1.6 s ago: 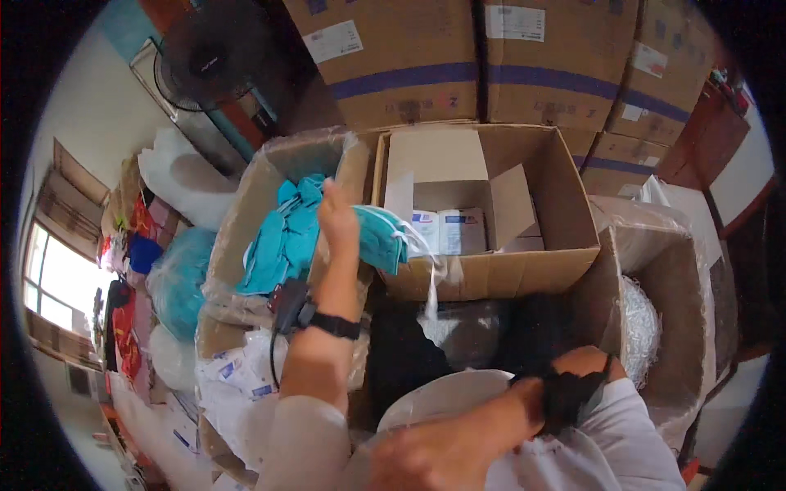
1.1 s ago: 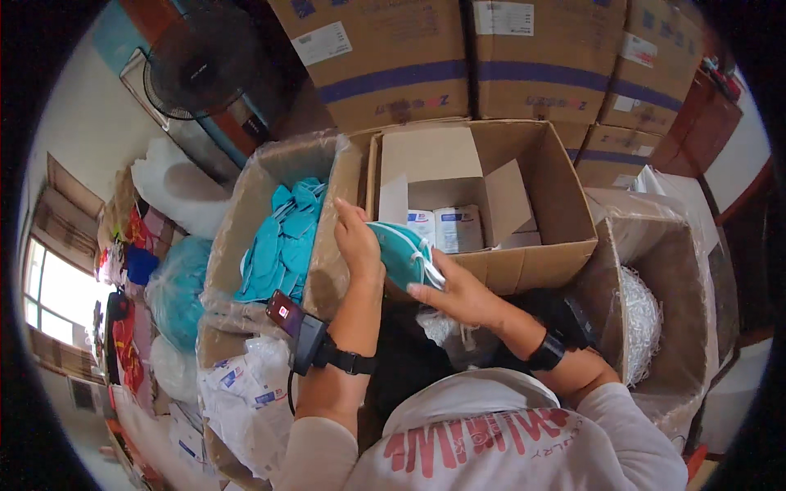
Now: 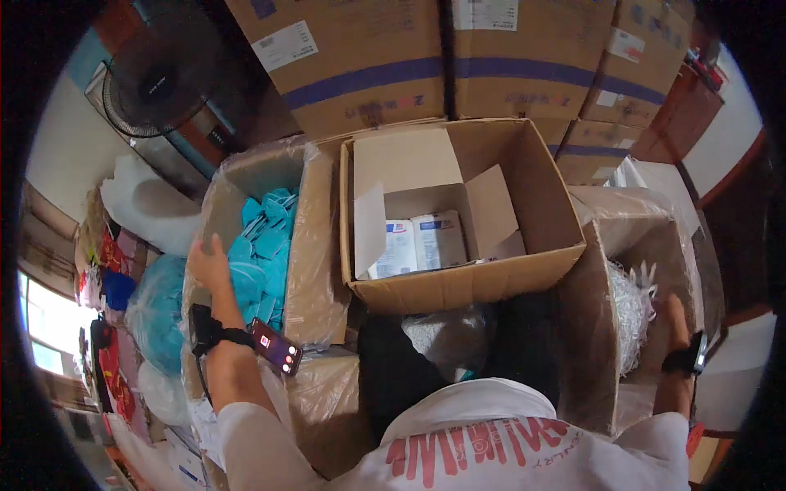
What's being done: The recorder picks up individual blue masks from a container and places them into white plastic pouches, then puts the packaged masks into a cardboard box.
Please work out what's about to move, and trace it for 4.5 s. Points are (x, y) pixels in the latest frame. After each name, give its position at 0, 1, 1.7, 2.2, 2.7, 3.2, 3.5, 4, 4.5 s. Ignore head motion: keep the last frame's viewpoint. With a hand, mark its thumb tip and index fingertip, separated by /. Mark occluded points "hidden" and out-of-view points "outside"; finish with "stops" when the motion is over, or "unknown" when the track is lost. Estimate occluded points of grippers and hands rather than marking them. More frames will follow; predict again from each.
white printed mask pouch: (395, 247) (394, 252) (407, 234) (456, 252) (434, 377) (431, 404) (384, 366) (410, 374) (414, 377)
teal folded mask: hidden hidden hidden hidden hidden hidden (391, 340) (440, 360) (440, 371)
left hand: (211, 236)/(204, 238) (385, 256)/(374, 258) (386, 220)/(382, 219) (414, 242)/(408, 218) (448, 335)/(445, 325) (449, 354)/(450, 354) (367, 309)/(370, 311) (413, 321)/(411, 319) (425, 331)/(421, 327)
right hand: (659, 287)/(666, 287) (572, 304)/(570, 304) (554, 303)/(553, 301) (487, 261)/(475, 245) (471, 343)/(474, 324) (461, 374)/(476, 361) (437, 441)/(448, 426) (426, 328)/(438, 332) (441, 336)/(455, 334)

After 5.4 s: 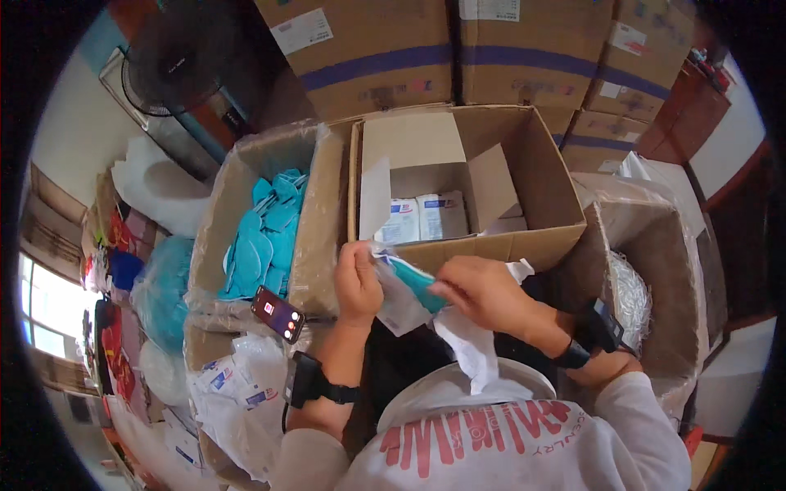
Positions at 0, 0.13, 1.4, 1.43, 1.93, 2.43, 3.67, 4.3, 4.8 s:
white printed mask pouch: (403, 304) (396, 299) (309, 329) (290, 337) (248, 380) hidden hidden hidden hidden
teal folded mask: (420, 285) (454, 225) (436, 208) (455, 186) (488, 201) (440, 220) (455, 277) (443, 310) (378, 294)
teal folded mask: hidden hidden (495, 294) (505, 276) (519, 274) (532, 272) hidden hidden hidden
white elastic straps: hidden hidden (443, 316) (450, 302) (468, 286) (484, 270) (486, 261) (466, 268) (448, 275)
left hand: (362, 248)/(368, 245) (342, 252)/(350, 248) (256, 299)/(257, 292) (237, 315)/(236, 309) (204, 370)/(197, 367) (426, 217)/(436, 214) (447, 269)/(448, 261) (466, 238)/(459, 245) (409, 226)/(403, 234)
right hand: (441, 289)/(449, 278) (513, 215)/(508, 218) (491, 219)/(483, 218) (506, 203)/(498, 199) (528, 210)/(521, 212) (560, 233)/(551, 230) (502, 275)/(502, 228) (455, 295)/(463, 287) (510, 281)/(504, 296)

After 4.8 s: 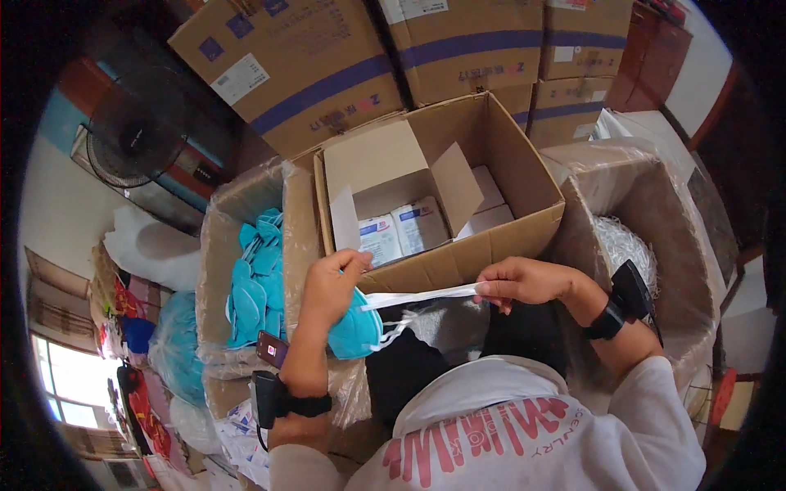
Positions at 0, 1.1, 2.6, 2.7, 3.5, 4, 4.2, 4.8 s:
teal folded mask: (354, 329) (369, 434) (314, 270) (320, 290) (400, 354) (372, 355) (367, 359) (347, 383)
white elastic straps: (418, 296) (454, 400) (400, 290) (397, 299) (408, 290) (470, 367) (463, 367) (393, 320)
left hand: (369, 258)/(367, 264) (446, 413)/(428, 409) (276, 197)/(292, 206) (311, 223)/(313, 227) (431, 320)/(428, 315) (435, 392)/(445, 383) (425, 392)/(434, 384) (381, 351)/(375, 340)
right hand: (482, 289)/(482, 304) (492, 398)/(501, 393) (457, 307)/(464, 328) (457, 301)/(465, 321) (435, 329)/(438, 325) (494, 390)/(501, 392) (505, 387)/(518, 393) (550, 327)/(551, 344)

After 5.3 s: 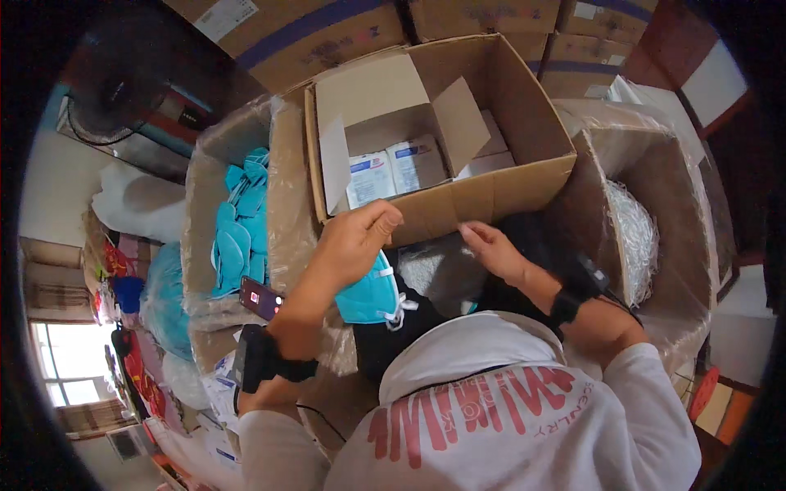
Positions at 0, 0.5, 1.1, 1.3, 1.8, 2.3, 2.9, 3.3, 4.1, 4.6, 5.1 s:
teal folded mask: (367, 292) (389, 288) (411, 188) (355, 181) (373, 209) (417, 187) (311, 186) (219, 191) hidden hidden hidden
white elastic straps: (399, 311) (431, 289) (449, 217) (409, 162) (415, 246) (351, 257) (663, 167) hidden hidden hidden hidden
left hand: (398, 215)/(394, 223) (379, 194)/(391, 203) (388, 97)/(395, 109) (297, 105)/(318, 118) (315, 128)/(339, 137) (370, 115)/(381, 126) (247, 149)/(265, 153) (184, 161)/(181, 165) (410, 178)/(393, 186) (416, 176)/(400, 187) (409, 176)/(396, 181)
right hand: (463, 235)/(457, 228) (406, 259)/(411, 260) (397, 314)/(420, 308) (435, 177)/(434, 201) (400, 213)/(386, 231) (341, 231)/(354, 261) (695, 153)/(677, 149) (623, 231)/(627, 235) (503, 197)/(500, 190) (485, 203)/(482, 198) (495, 208)/(492, 202)

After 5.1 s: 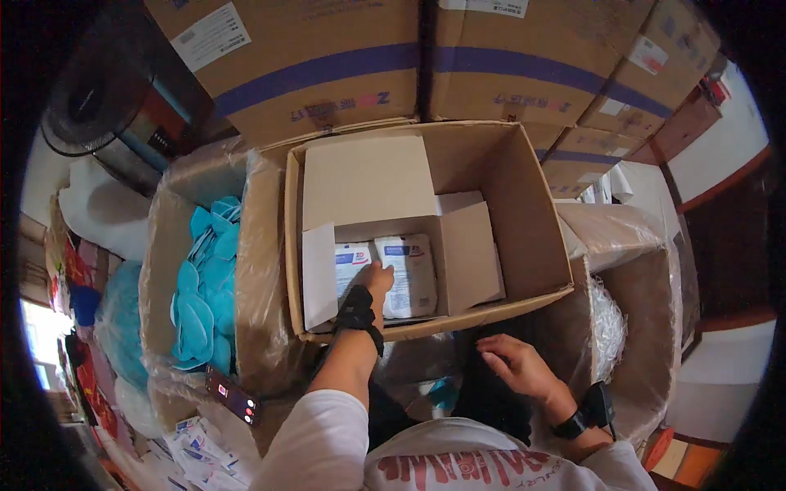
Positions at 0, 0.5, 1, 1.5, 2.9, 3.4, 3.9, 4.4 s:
white printed mask pouch: (407, 276) (407, 267) (443, 425) outside outside outside outside (208, 453)
teal folded mask: hidden hidden hidden hidden (524, 332) (489, 452) (470, 448) (626, 339)
teal folded mask: hidden hidden hidden hidden hidden hidden (414, 412) (644, 213)
left hand: (392, 268)/(376, 267) (380, 257)/(376, 246) (389, 333)/(402, 320) (441, 438)/(432, 424) (357, 383)/(359, 377) (398, 416)/(397, 404) (384, 409)/(387, 398) (137, 451)/(129, 432)
right hand: (489, 357)/(486, 348) (491, 322)/(486, 308) (480, 360)/(471, 329) (464, 443)/(479, 420) (572, 337)/(576, 312) (448, 431)/(449, 421) (444, 415)/(443, 401) (650, 276)/(634, 258)

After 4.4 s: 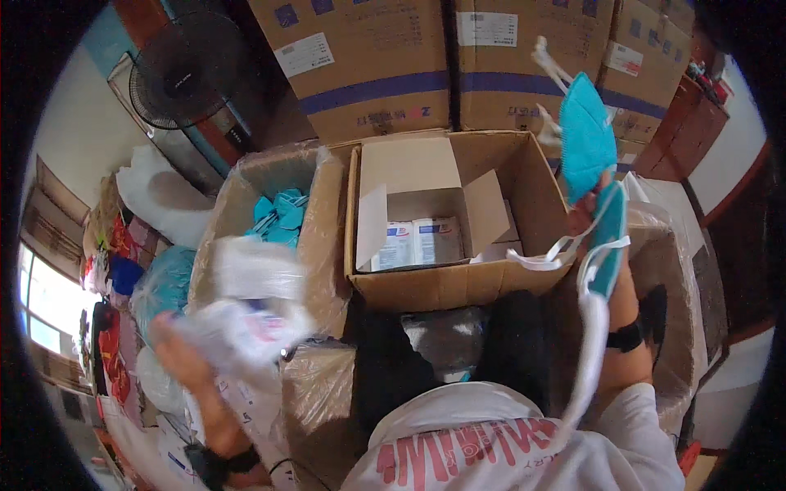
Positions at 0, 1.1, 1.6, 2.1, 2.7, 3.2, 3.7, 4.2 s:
teal folded mask: (607, 239) (437, 265) (436, 292) (445, 295) (442, 321) (400, 304) (395, 397) (392, 420)
teal folded mask: (586, 137) (553, 250) (463, 268) (449, 294) (445, 319) (404, 302) (397, 397) (395, 420)
left hand: (168, 331)/(167, 318) (420, 264)/(425, 255) (415, 277)/(434, 269) (433, 287)/(438, 280) (441, 296)/(438, 285) (399, 229)/(401, 250) (453, 366)/(457, 363) (444, 400)/(437, 410)
right hand: (605, 179)/(592, 174) (569, 242)/(556, 239) (494, 279)/(503, 250) (484, 313)/(488, 290) (462, 314)/(466, 310) (481, 310)/(478, 318) (483, 307)/(478, 320) (462, 403)/(461, 400)

